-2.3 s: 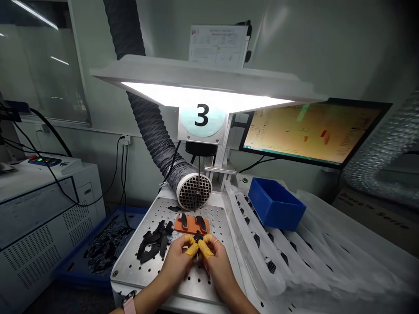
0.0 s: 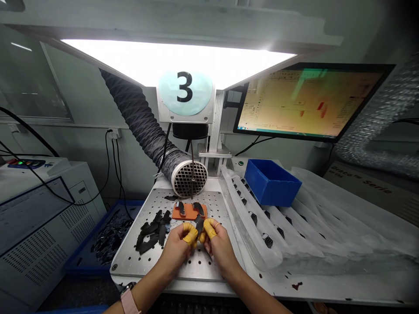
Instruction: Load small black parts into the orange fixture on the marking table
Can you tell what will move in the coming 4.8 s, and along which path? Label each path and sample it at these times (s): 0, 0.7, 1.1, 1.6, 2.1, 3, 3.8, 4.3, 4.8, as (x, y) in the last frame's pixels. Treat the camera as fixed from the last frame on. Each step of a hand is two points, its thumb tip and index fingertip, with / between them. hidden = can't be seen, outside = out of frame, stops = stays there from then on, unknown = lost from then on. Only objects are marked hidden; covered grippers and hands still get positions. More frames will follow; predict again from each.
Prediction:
left hand: (200, 231)/(195, 238) (201, 237)/(199, 244) (202, 240)/(199, 246) (201, 238)/(198, 245) (198, 239)/(195, 243) stops
right hand: (202, 222)/(203, 230) (201, 223)/(204, 232) (203, 223)/(206, 233) (206, 219)/(204, 231) (200, 227)/(203, 235) stops

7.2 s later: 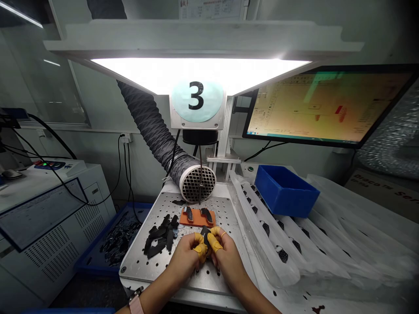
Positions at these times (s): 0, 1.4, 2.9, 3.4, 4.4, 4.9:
left hand: (206, 249)/(204, 251) (207, 248)/(204, 251) (206, 239)/(204, 249) (199, 225)/(206, 249) (212, 241)/(207, 251) (209, 244)/(206, 251)

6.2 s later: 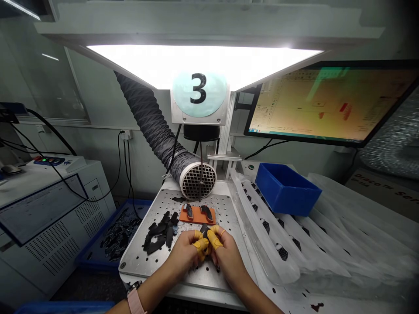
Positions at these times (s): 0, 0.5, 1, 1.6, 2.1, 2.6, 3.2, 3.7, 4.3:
small curved black plastic part: (205, 232) (205, 232) (205, 232) (204, 232) (206, 230) (209, 235) (208, 235) (218, 227) (201, 235)
small curved black part with white pattern: (189, 211) (189, 211) (189, 211) (189, 211) (189, 211) (190, 211) hidden hidden (203, 251)
left hand: (209, 241)/(205, 249) (209, 242)/(206, 248) (209, 241)/(206, 248) (208, 241)/(206, 249) (209, 234)/(204, 247) (184, 212)/(185, 214) (189, 207)/(186, 205) (203, 234)/(196, 239) (202, 243)/(196, 238)
right hand: (208, 233)/(211, 240) (208, 234)/(211, 240) (208, 234)/(211, 239) (208, 235)/(210, 240) (209, 234)/(210, 238) (213, 230)/(215, 239) (211, 234)/(214, 240) (222, 228)/(223, 234) (206, 238)/(206, 247)

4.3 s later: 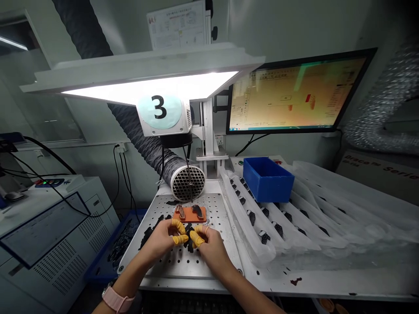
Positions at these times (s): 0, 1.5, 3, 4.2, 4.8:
small curved black plastic part: (188, 230) (172, 209) (176, 209) (159, 214) (159, 214)
small curved black part with white pattern: (190, 244) (190, 241) (191, 239) (192, 237) (185, 171)
left hand: (189, 237)/(184, 234) (180, 211)/(177, 204) (180, 214)/(177, 215) (154, 220)/(153, 224) (163, 238)/(160, 236)
right hand: (192, 233)/(193, 241) (199, 240)/(192, 238) (193, 244)/(191, 235) (194, 239)/(194, 241) (183, 177)/(186, 178)

